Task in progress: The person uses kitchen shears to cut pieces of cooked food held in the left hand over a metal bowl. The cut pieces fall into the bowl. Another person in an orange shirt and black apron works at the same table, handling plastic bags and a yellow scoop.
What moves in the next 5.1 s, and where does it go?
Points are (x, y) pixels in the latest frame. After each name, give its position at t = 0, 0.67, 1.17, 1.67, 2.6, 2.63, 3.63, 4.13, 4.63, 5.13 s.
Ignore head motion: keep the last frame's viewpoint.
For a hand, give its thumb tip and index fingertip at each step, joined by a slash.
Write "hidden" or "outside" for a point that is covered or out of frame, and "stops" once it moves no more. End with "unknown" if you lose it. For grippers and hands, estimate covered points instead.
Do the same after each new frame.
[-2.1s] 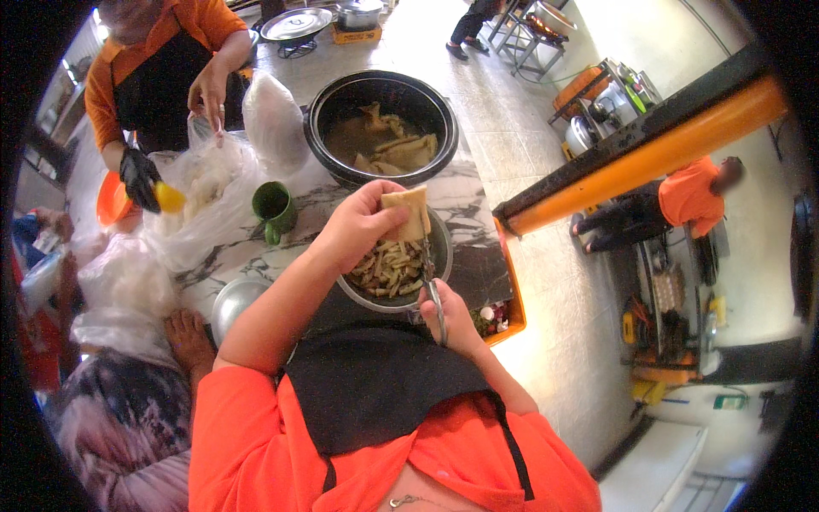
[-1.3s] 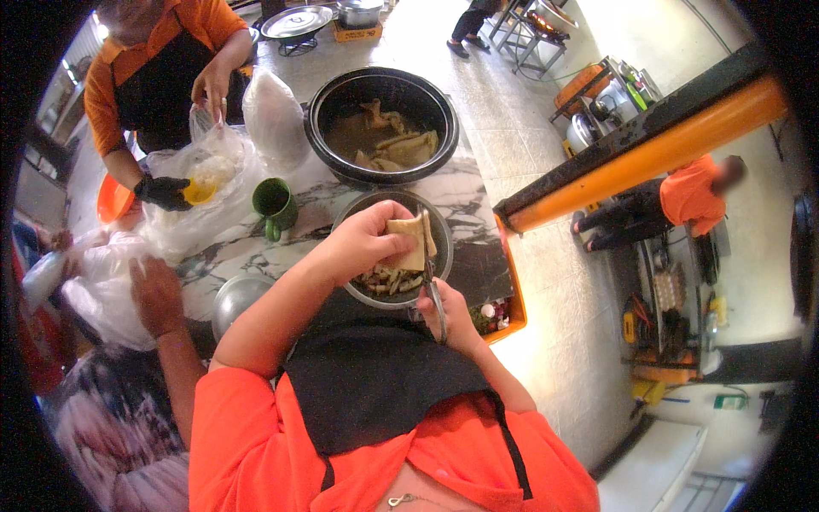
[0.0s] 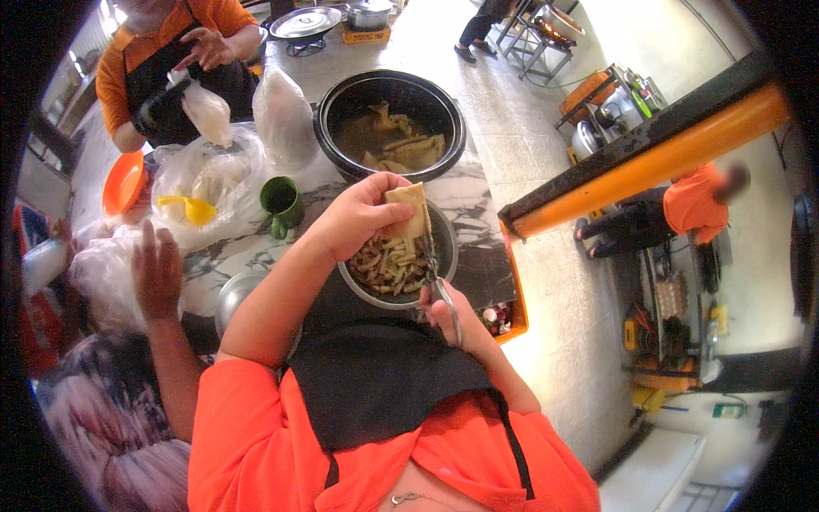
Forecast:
metal kitchen shears: (435, 276) (437, 278) (452, 279) (450, 273) (437, 276) stops
small flat piece of cooked pork skin: (406, 211) (414, 236) (416, 251) (405, 205) (416, 206) (416, 207) (417, 238) (405, 242) (404, 176) (414, 203)
left hand: (410, 208)/(410, 190) (422, 239)/(423, 198) (417, 258)/(425, 212) (401, 202)/(405, 182) (417, 204)/(419, 183) (417, 204)/(420, 183) (420, 240)/(423, 190) (410, 240)/(414, 205) (404, 180)/(388, 169) (415, 207)/(399, 191)
right hand: (432, 305)/(426, 301) (424, 302)/(432, 299) (447, 280)/(439, 295) (438, 287)/(439, 298) (430, 306)/(425, 296) (430, 306)/(425, 297) (426, 308)/(432, 300) (425, 297)/(430, 304) (426, 304)/(422, 293) (422, 298)/(421, 290)

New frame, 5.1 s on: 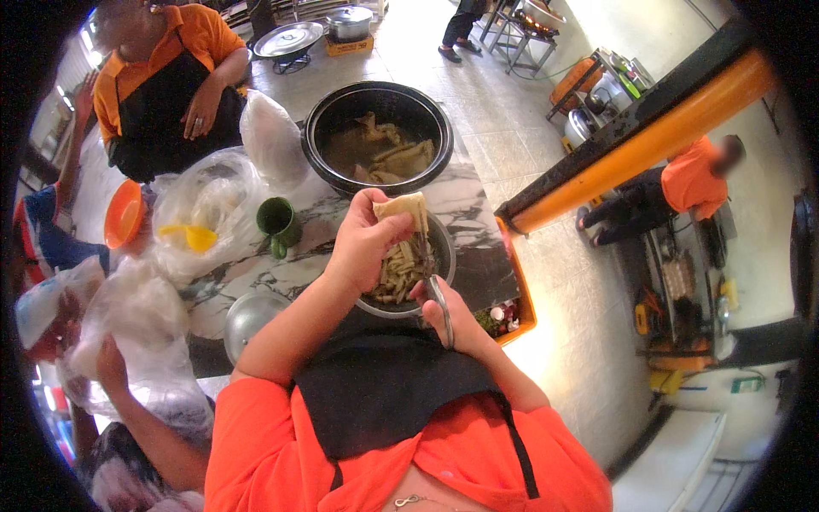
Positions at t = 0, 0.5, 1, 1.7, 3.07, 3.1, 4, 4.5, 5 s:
small flat piece of cooked pork skin: (404, 211) (405, 221) (418, 232) (418, 241) (402, 208) (403, 209) (406, 224) (403, 232) (389, 219)
left hand: (406, 215)/(388, 201) (412, 233)/(399, 213) (419, 228)/(419, 223) (420, 234)/(417, 238) (403, 206)/(395, 192) (405, 208)/(397, 195) (410, 227)/(405, 213) (397, 230)/(396, 215) (383, 216)/(384, 206)
right hand: (421, 305)/(421, 296) (427, 294)/(426, 298) (448, 294)/(433, 289) (436, 299)/(434, 298) (419, 303)/(419, 296) (419, 302)/(419, 295) (418, 300)/(425, 304) (419, 303)/(427, 308) (424, 306)/(427, 312)

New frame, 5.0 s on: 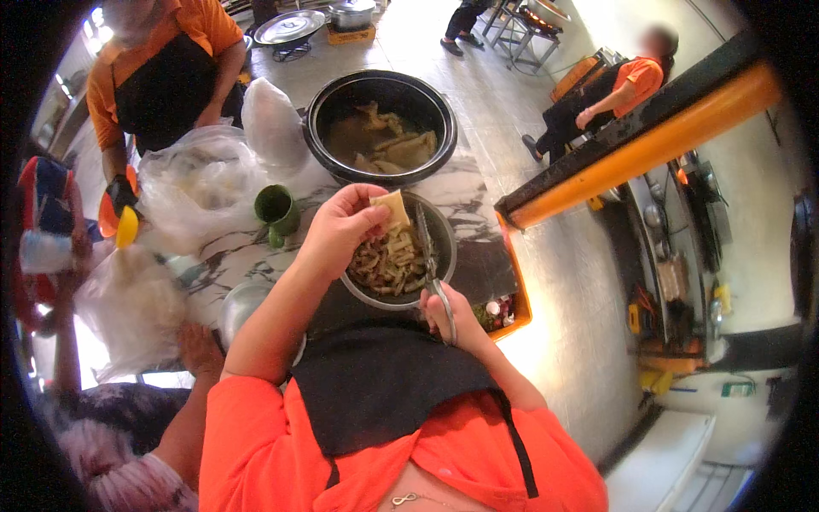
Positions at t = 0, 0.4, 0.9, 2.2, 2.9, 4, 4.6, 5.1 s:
small flat piece of cooked pork skin: (392, 211) (410, 215) (410, 217) (411, 211) (414, 214) (402, 242) hidden hidden
left hand: (386, 208)/(386, 198) (405, 210)/(405, 201) (410, 218)/(407, 217) (401, 199)/(397, 194) (405, 213)/(400, 208) (402, 259)/(393, 237) (347, 170)/(345, 167) (372, 168)/(370, 156)

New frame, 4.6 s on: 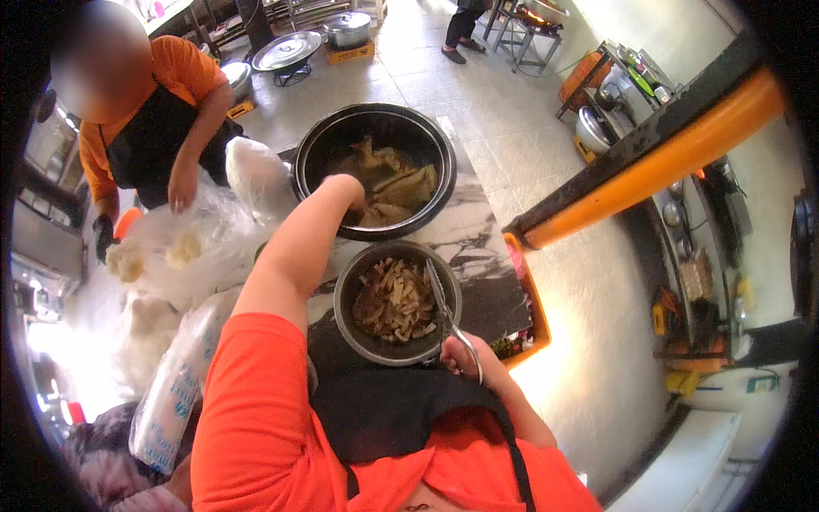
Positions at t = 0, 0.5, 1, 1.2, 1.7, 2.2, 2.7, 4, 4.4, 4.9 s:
metal kitchen shears: (449, 320) (439, 319) (440, 323) (439, 323) (446, 338) (458, 329) (464, 332) (442, 343) (440, 341) (433, 344)
large flat sheet of cooked pork skin: hidden (391, 206) (374, 175) (386, 195) (407, 280) (415, 291) (400, 275) (408, 311) (407, 322) (405, 321)
left hand: (352, 207)/(350, 203) (377, 205)/(375, 191) (369, 168)/(365, 160) (375, 190)/(378, 181) (397, 277)/(390, 261) (403, 281)/(418, 269) (400, 258)/(407, 252) (403, 335)/(440, 285) (401, 342)/(437, 295) (397, 342)/(432, 298)
right hand: (444, 343)/(446, 356) (434, 341)/(437, 354) (433, 345)/(439, 357) (432, 347)/(438, 358) (441, 359)/(463, 363) (451, 348)/(471, 352) (465, 360)/(471, 368) (438, 374)/(448, 366) (434, 372)/(440, 359) (427, 370)/(432, 352)

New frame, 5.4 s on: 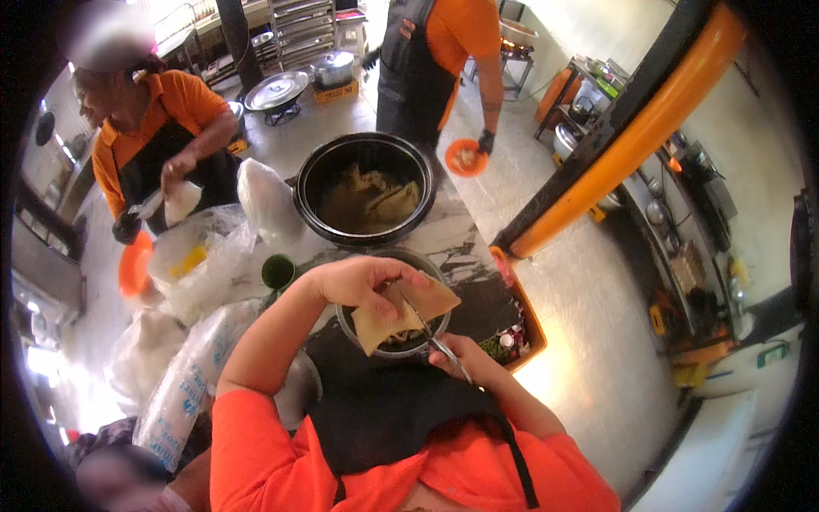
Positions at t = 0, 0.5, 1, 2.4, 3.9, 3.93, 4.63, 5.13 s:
metal kitchen shears: (429, 338) (427, 336) (424, 333) (445, 313) (434, 320) (434, 321) (432, 330) (428, 328)
large flat sheet of cooked pork skin: (401, 311) (396, 311) (391, 309) (406, 297) (392, 289) (392, 291) (391, 314) (382, 288)
left hand: (396, 322)/(424, 287) (392, 323)/(419, 287) (389, 320)/(417, 285) (397, 300)/(402, 289) (396, 272)/(403, 275) (398, 274)/(404, 276) (401, 307)/(403, 309) (381, 268)/(389, 268)
right hand: (427, 360)/(432, 352) (425, 357)/(430, 352) (421, 351)/(427, 356) (444, 328)/(445, 343) (433, 354)/(435, 342) (433, 354)/(435, 341) (425, 351)/(440, 350) (439, 358)/(431, 351)

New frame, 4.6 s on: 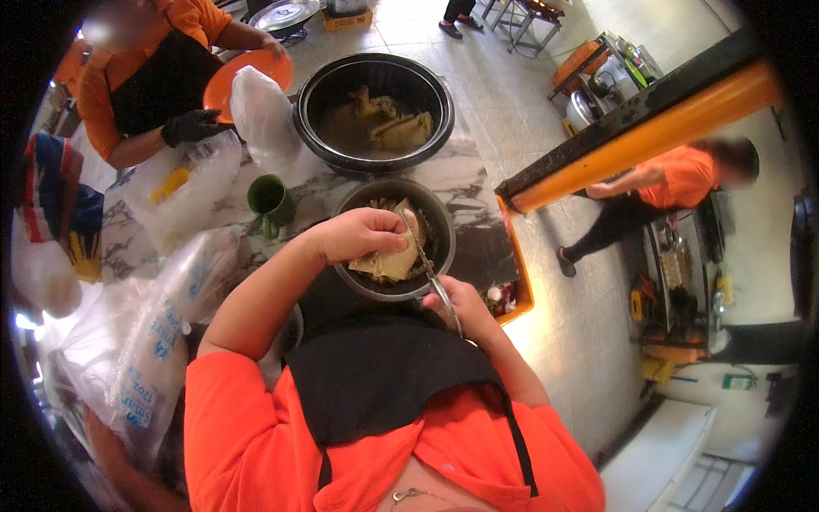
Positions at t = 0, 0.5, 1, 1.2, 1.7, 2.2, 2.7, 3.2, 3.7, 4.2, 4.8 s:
large flat sheet of cooked pork skin: (390, 251) (385, 221) (388, 224) (386, 227) (384, 241) (380, 248) (393, 221) (393, 232) (395, 227) (401, 223) (402, 238)
left hand: (403, 245)/(404, 247) (388, 198)/(396, 199) (399, 208)/(404, 198) (397, 215)/(405, 186) (401, 232)/(409, 186) (399, 238)/(407, 192) (388, 201)/(384, 184) (394, 212)/(395, 201) (387, 203)/(385, 194) (399, 198)/(398, 189) (409, 222)/(403, 199)
right hand: (423, 296)/(436, 296) (441, 308)/(429, 298) (433, 303)/(436, 303) (429, 307)/(438, 300) (424, 305)/(439, 301) (424, 294)/(430, 292) (438, 300)/(425, 294) (423, 296)/(423, 301) (429, 289)/(426, 299) (428, 295)/(426, 293) (422, 294)/(432, 292)

